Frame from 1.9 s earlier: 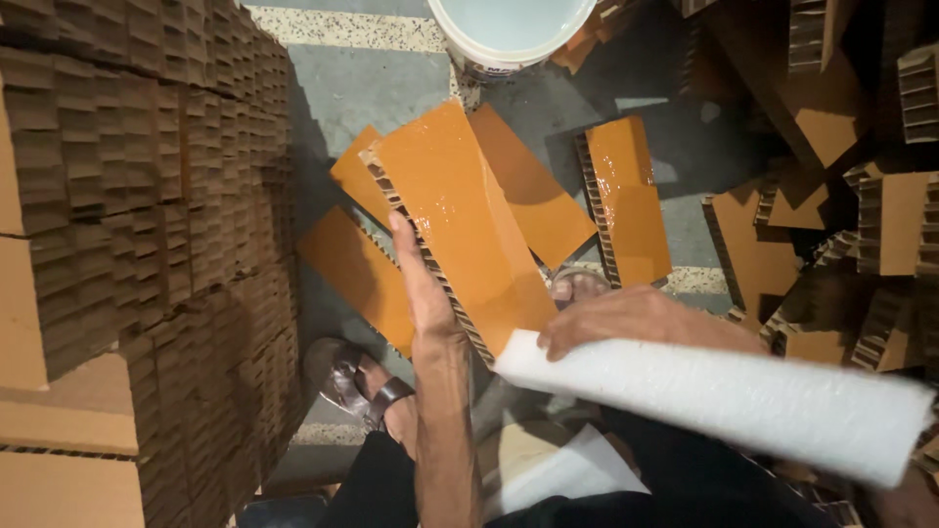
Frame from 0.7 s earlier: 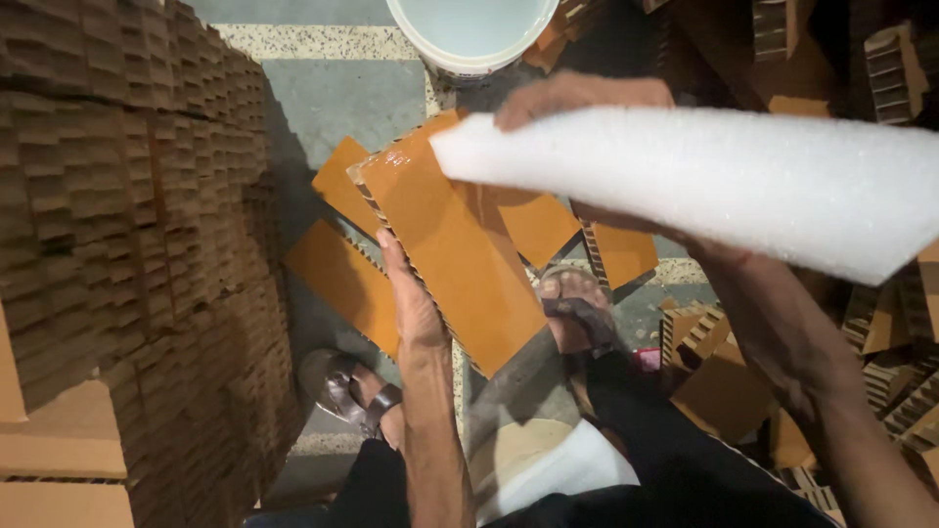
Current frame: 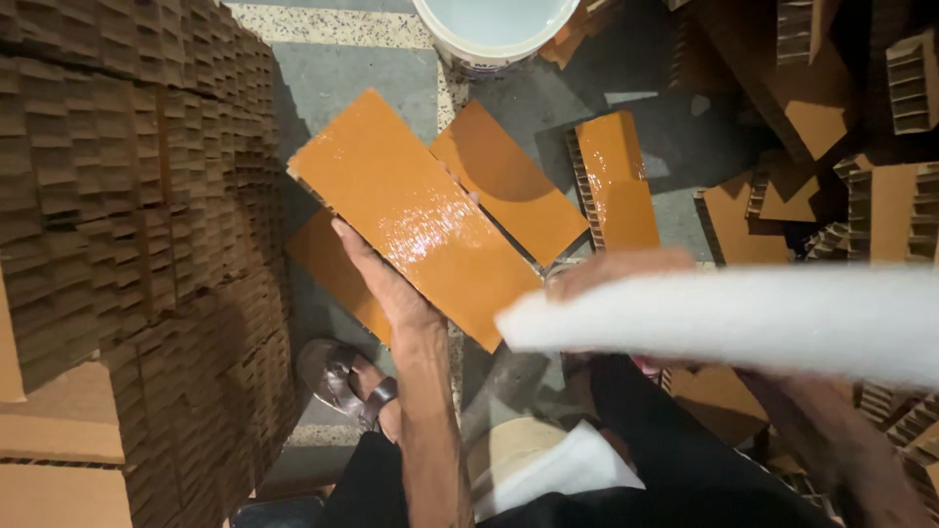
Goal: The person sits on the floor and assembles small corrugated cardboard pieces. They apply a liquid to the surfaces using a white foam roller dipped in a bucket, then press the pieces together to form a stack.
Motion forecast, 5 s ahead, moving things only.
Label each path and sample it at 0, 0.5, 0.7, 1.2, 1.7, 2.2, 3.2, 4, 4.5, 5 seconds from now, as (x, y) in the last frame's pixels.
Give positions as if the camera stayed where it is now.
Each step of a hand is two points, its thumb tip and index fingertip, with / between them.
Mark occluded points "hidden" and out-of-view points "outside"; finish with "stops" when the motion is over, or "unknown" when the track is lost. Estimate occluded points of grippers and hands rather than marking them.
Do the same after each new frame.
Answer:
white foam strip: (726, 320) (709, 317) (727, 302) (720, 238) (736, 334) (733, 331) (739, 333) (740, 295) (739, 324) (760, 274)
glossy orange honeycomb cardboard piece: (415, 220) (390, 210) (383, 206) (414, 217) (382, 203) (386, 197) (415, 192) (394, 210) (382, 205) (352, 237)
left hand: (335, 230)/(395, 178) (322, 255)/(355, 193) (306, 248)/(351, 169) (347, 267)/(369, 198) (344, 260)/(318, 194) (424, 240)/(314, 241) (338, 226)/(376, 169) (312, 240)/(356, 158) (301, 254)/(343, 159) (280, 275)/(321, 194)
right hand: (583, 334)/(563, 301) (566, 315)/(569, 287) (585, 332)/(590, 299) (558, 238)/(571, 197) (586, 328)/(584, 296) (585, 308)/(586, 282) (621, 353)/(582, 297) (595, 306)/(583, 264) (664, 247)/(674, 200) (725, 222)/(732, 155)

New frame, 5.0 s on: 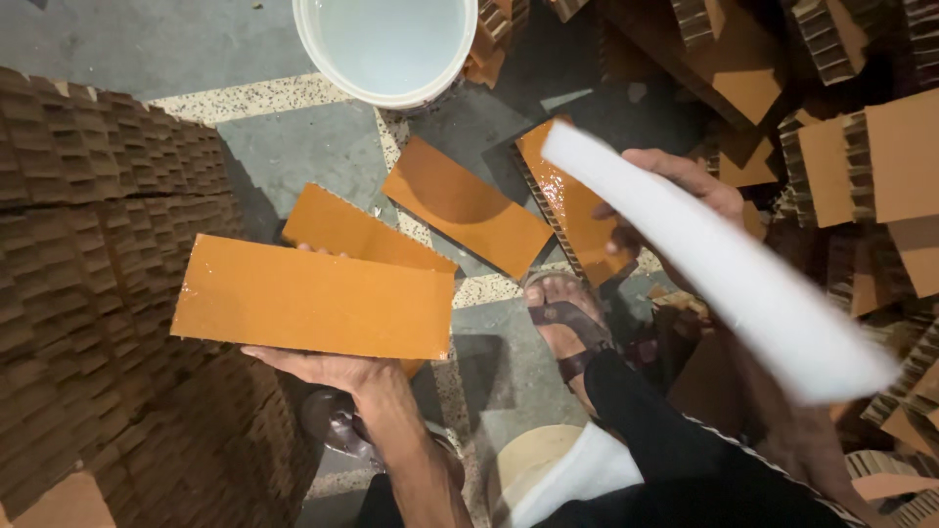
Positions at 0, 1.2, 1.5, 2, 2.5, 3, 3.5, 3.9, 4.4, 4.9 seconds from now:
white foam strip: (712, 257) (535, 39) (525, 39) (518, 40) (519, 67) stops
glossy orange honeycomb cardboard piece: (314, 299) (358, 288) (362, 287) (370, 283) (372, 279) (366, 282) (435, 276) (406, 305) (424, 288) (421, 276)
tan honeycomb cardboard piece: hidden (710, 374) (710, 374) (710, 374) (710, 374) (652, 343) (412, 468) outside (231, 520) (277, 465)
left hand: (248, 351)/(278, 265) (291, 328)/(317, 261) (294, 328)/(319, 257) (302, 322)/(323, 257) (343, 314)/(314, 278) (304, 319)/(322, 261) (372, 286)/(422, 250) (363, 283)/(438, 250) (382, 263)/(433, 239) (387, 252)/(422, 222)
right hand: (645, 222)/(637, 159) (592, 81)/(558, 76) (571, 88)/(545, 85) (570, 85)/(543, 78) (587, 234)/(639, 161) (629, 312)/(666, 238) (627, 284)/(582, 241) (446, 242)/(453, 198) (464, 283)/(456, 216) (459, 278)/(445, 215)

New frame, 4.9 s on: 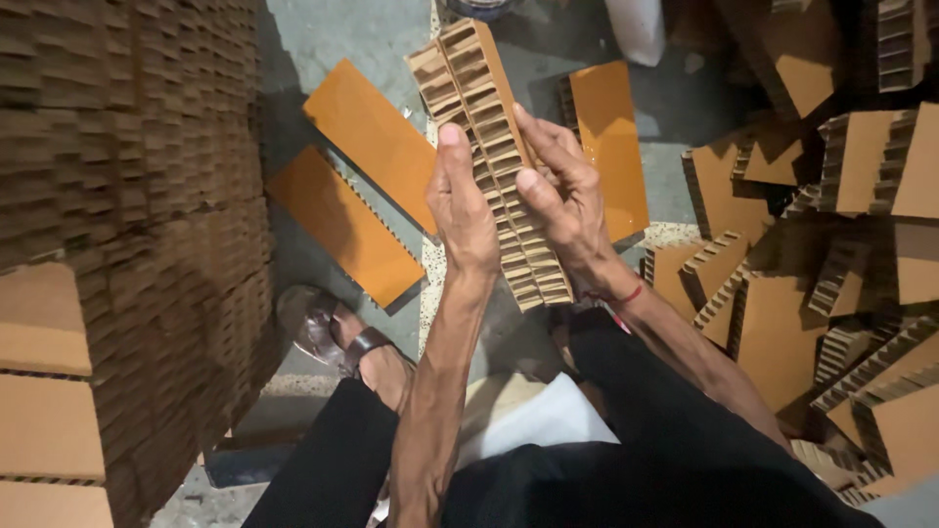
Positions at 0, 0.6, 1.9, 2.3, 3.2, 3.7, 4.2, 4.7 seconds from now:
glossy orange honeycomb cardboard piece: (472, 173) (483, 177) (494, 181) (499, 176) (484, 149) (484, 154) (474, 160) (473, 177)
tan honeycomb cardboard piece: (509, 161) (526, 155) (540, 160) (538, 162) (535, 132) (533, 139) (491, 124) (488, 145)
left hand: (445, 137)/(484, 118) (453, 136)/(492, 125) (467, 134)/(504, 121) (469, 132)/(504, 118) (549, 143)/(455, 90) (537, 143)/(455, 94) (430, 72)/(389, 39) (396, 57)/(370, 19)
right hand: (520, 180)/(515, 113) (523, 180)/(519, 114) (534, 181)/(528, 114) (537, 181)/(532, 115) (538, 209)/(550, 123) (536, 215)/(548, 128) (623, 185)/(635, 113) (614, 216)/(558, 190)

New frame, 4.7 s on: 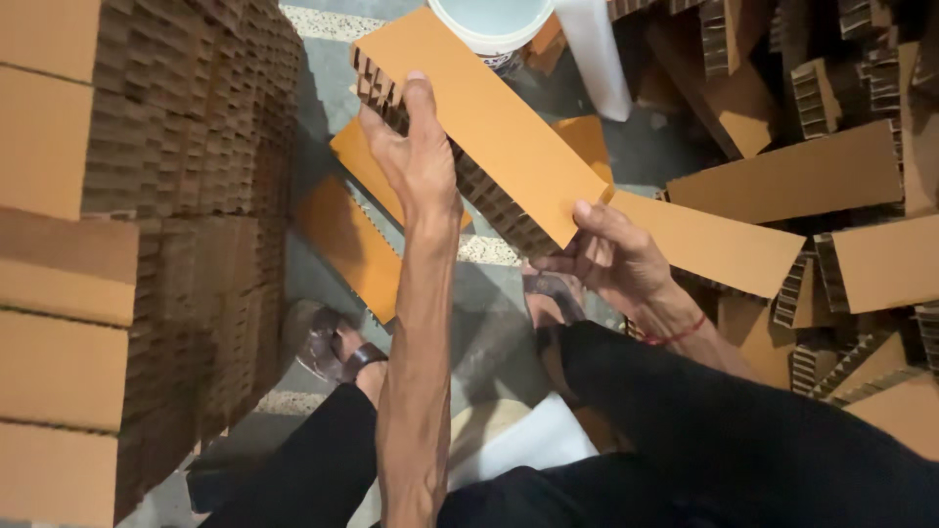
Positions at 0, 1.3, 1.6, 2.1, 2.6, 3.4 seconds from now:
glossy orange honeycomb cardboard piece: (472, 164) (90, 262) outside (13, 280) outside outside
tan honeycomb cardboard piece: (484, 126) (108, 141) outside outside outside outside
glossy orange honeycomb cardboard piece: (440, 151) (440, 151) (440, 151) (440, 151) (423, 137) (410, 129)
left hand: (417, 79)/(397, 59) outside (302, 245)/(285, 195) (475, 183)/(479, 169) (473, 182)/(467, 164) (420, 195)/(445, 193)
right hand: (585, 202)/(541, 194) (391, 146)/(407, 152) (145, 241)/(162, 230) (131, 211)/(153, 213) (155, 201)/(176, 191) (348, 114)/(354, 89)

